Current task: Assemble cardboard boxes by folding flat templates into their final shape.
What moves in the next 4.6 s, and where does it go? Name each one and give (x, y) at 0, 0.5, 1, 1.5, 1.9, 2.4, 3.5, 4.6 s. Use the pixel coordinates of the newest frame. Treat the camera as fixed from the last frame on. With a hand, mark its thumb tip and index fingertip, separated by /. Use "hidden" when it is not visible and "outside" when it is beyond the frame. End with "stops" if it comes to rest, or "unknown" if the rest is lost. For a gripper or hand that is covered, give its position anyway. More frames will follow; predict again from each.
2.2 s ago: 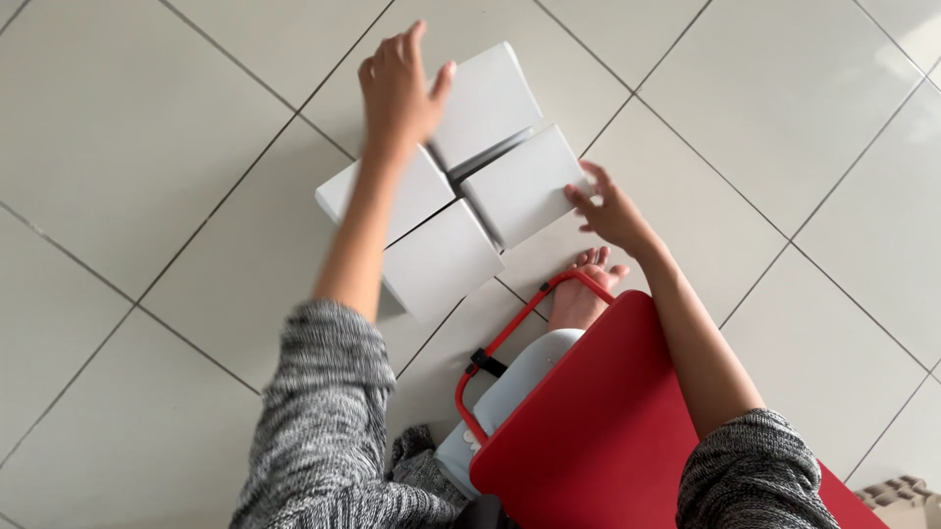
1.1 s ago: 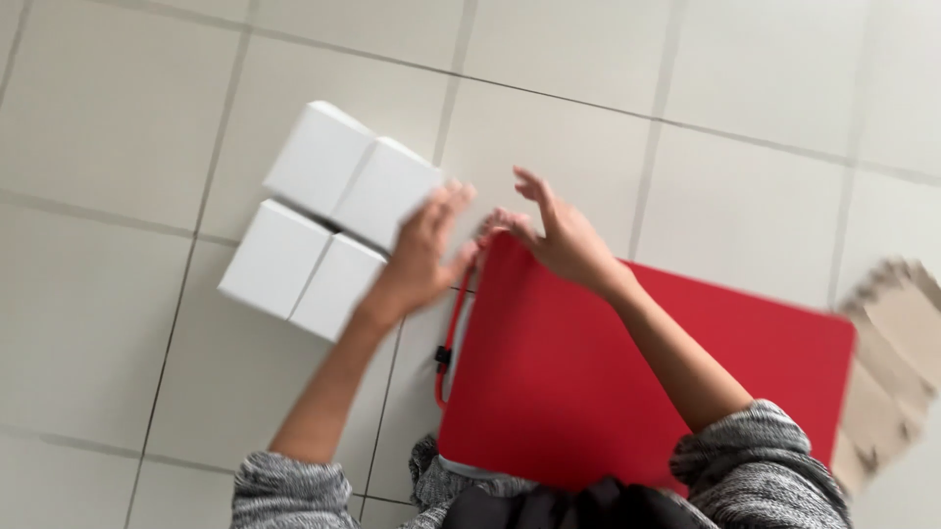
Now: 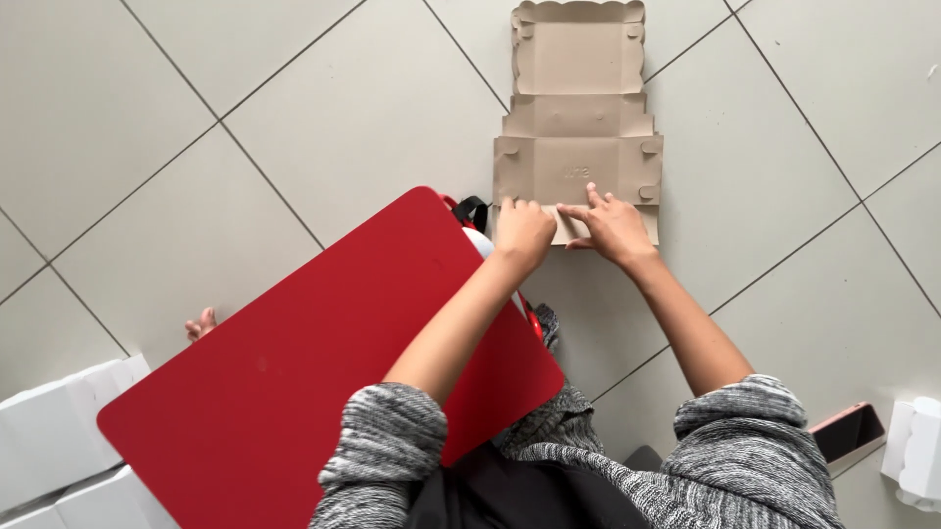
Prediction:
cardboard box template, white outside and brown inside: (578, 125) (579, 119) (751, 87) (239, 382) (274, 356) (292, 357) (266, 434) (244, 435)
left hand: (542, 228)/(542, 225) (550, 244)/(551, 233) (580, 146)/(585, 130) (206, 274)/(226, 249) (347, 412)/(322, 358) (392, 482)/(349, 407) (281, 438)/(266, 417) (291, 352)/(226, 341)
right hand: (569, 246)/(560, 210) (605, 196)/(587, 190) (784, 175)/(772, 192) (375, 437)/(385, 438) (375, 396)/(352, 370) (404, 425)/(367, 372) (384, 324)/(377, 314) (294, 319)/(278, 281)

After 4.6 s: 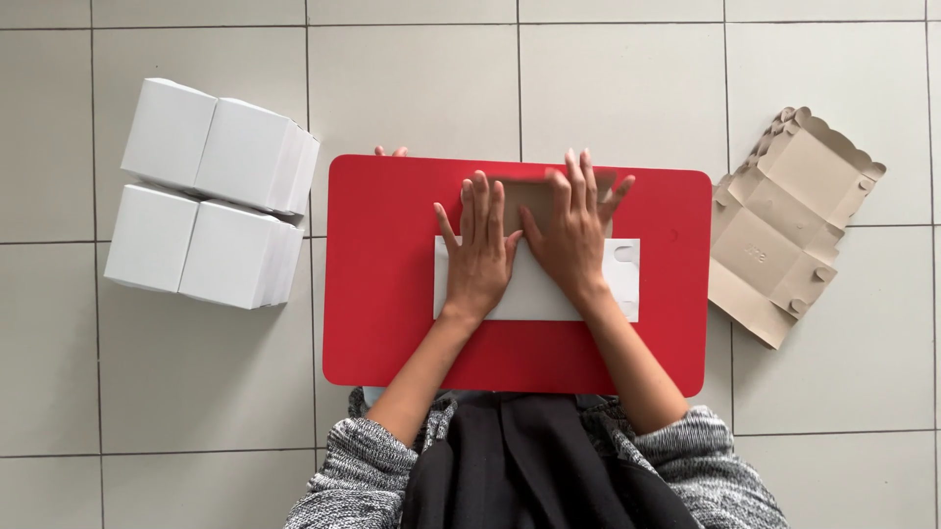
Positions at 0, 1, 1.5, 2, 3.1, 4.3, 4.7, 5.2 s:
cardboard box template, white outside and brown inside: (535, 253) (543, 259) (551, 216) (535, 226) (509, 205) (505, 235) (515, 239) (497, 237)
left hand: (518, 228)/(500, 183) (500, 207)/(503, 178) (499, 193)/(484, 179) (597, 277)/(579, 270) (555, 276)/(559, 255) (514, 337)/(490, 236) (534, 295)/(522, 267) (550, 314)/(557, 267)
right hand: (522, 207)/(550, 171) (603, 231)/(612, 198) (647, 221)/(652, 217) (599, 259)/(601, 263) (560, 273)/(578, 277) (583, 239)/(588, 240) (569, 274)/(581, 281) (574, 268)/(582, 289)

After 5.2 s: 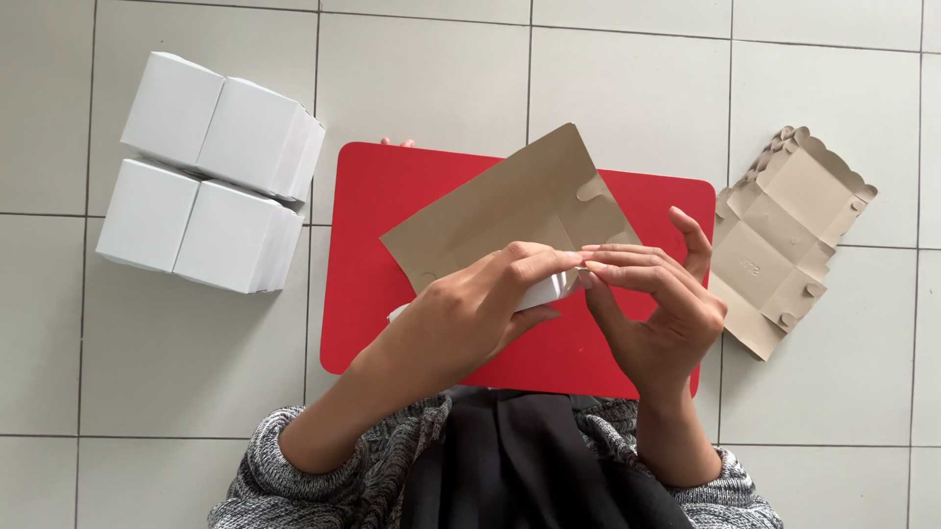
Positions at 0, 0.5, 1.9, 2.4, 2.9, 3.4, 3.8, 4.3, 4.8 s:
cardboard box template, white outside and brown inside: (512, 228) (505, 220) (487, 184) (462, 217) (467, 209) (470, 205) (460, 219) (471, 225) (475, 205)
left hand: (560, 306)/(572, 259) (559, 311)/(608, 292) (512, 271)/(525, 243) (521, 287)/(510, 278) (506, 269)/(501, 266) (515, 272)/(517, 270) (527, 293)/(540, 269) (535, 309)/(532, 245) (505, 286)/(508, 272)
right hand: (585, 262)/(593, 283) (593, 296)/(585, 254) (600, 199)/(606, 227) (519, 291)/(540, 285) (567, 282)/(576, 288) (543, 277)/(549, 287) (537, 267)/(547, 269) (546, 265)/(575, 250) (547, 270)/(553, 276)

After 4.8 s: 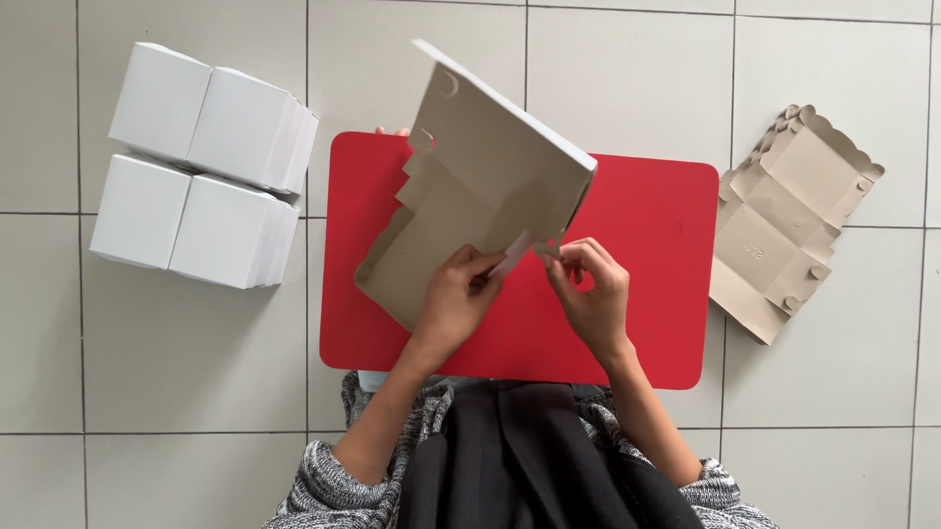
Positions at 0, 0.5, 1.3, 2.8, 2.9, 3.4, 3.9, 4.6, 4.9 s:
cardboard box template, white outside and brown inside: (473, 191) (432, 209) (420, 201) (532, 241) (531, 241) (531, 240) (507, 252) stops
left hand: (505, 273)/(508, 259) (500, 264)/(511, 256) (504, 267)/(495, 254) (557, 287)/(554, 295) (553, 272)/(552, 258) (520, 229)/(531, 233) (519, 247)/(525, 237) (528, 245)/(537, 241) (531, 245)/(539, 238)
right hand: (547, 256)/(553, 262) (529, 264)/(529, 265) (520, 262)/(539, 254) (594, 256)/(613, 217) (592, 258)/(602, 224) (615, 240)/(610, 203) (530, 282)/(548, 234) (549, 244)/(549, 243) (545, 247)/(544, 244)

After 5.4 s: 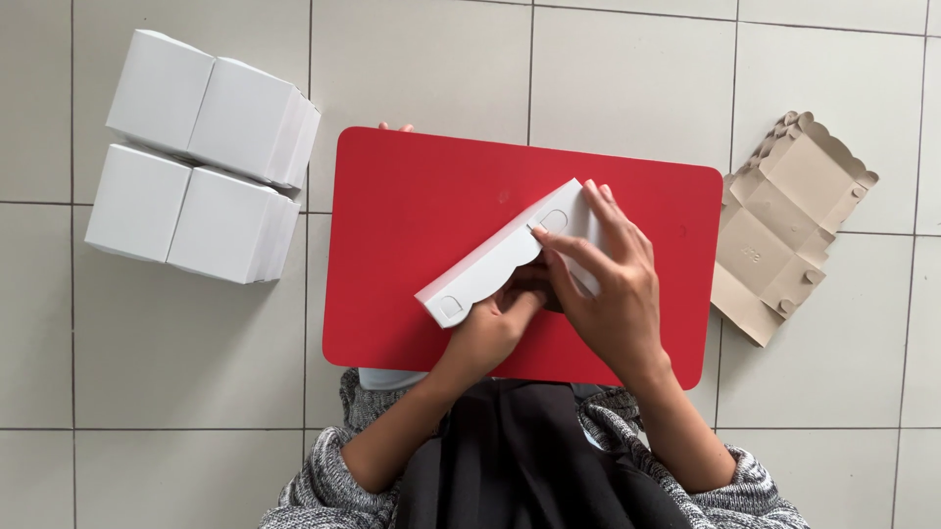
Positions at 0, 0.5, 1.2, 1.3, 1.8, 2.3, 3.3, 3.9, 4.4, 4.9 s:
cardboard box template, white outside and brown inside: (522, 250) (526, 245) (522, 252) (521, 249) (530, 234) (525, 227) (566, 305) (559, 305) (535, 262) (541, 256)
left hand: (557, 291)/(560, 263) (568, 307)/(570, 268) (555, 284)/(558, 267) (556, 283)/(557, 261) (562, 277)/(561, 240) (548, 269)/(541, 231) (527, 295)/(525, 254) (532, 272)/(541, 222) (503, 245)/(538, 242) (522, 252)/(493, 181)
right hand: (551, 250)/(537, 236) (546, 249)/(553, 218) (554, 282)/(584, 254) (568, 284)/(592, 270) (585, 263)/(593, 274) (564, 282)/(563, 273) (586, 251)/(604, 228) (572, 276)/(586, 232) (536, 368)/(527, 295) (525, 350)/(543, 258)

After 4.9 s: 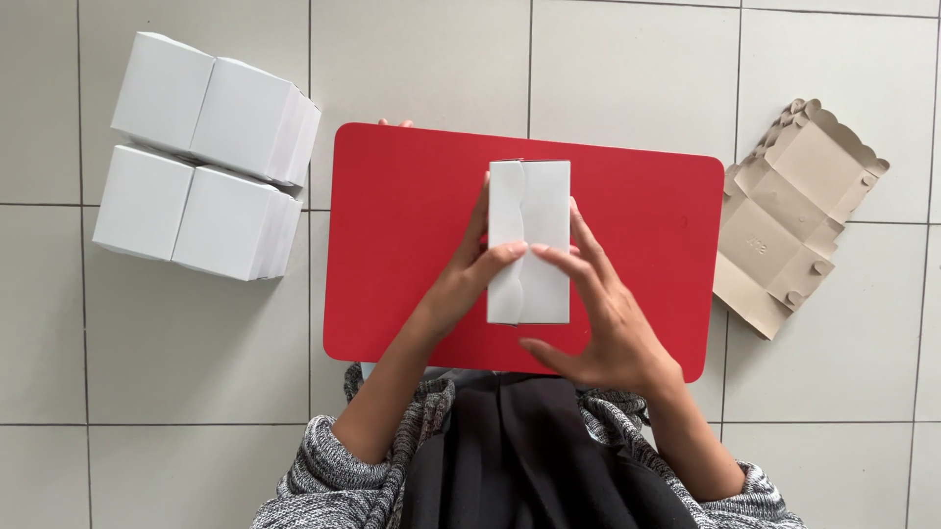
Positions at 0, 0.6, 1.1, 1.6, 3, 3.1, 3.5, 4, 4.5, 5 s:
cardboard box template, white outside and brown inside: (529, 242) (545, 254) (465, 258) (106, 232) (339, 93) stops
flat brown cardboard box template: (791, 215) (791, 215) (791, 215) (791, 215) (791, 215) (791, 215) (791, 215) (684, 91) (686, 97) outside
left hand: (516, 242)/(489, 172) (543, 338)/(577, 263) (470, 286)/(411, 239) (231, 246)/(165, 228) (461, 198)/(425, 159) (506, 226)/(503, 179) (600, 210)/(613, 171) (648, 183)/(652, 166) (660, 177)/(668, 163) (620, 282)/(643, 227)
right hand: (520, 340)/(537, 248) (630, 256)/(619, 217) (556, 252)/(554, 219) (315, 161)/(300, 133) (537, 190)/(539, 141) (558, 196)/(563, 146) (682, 151)/(688, 116) (634, 229)/(646, 180) (662, 182)/(657, 186) outside

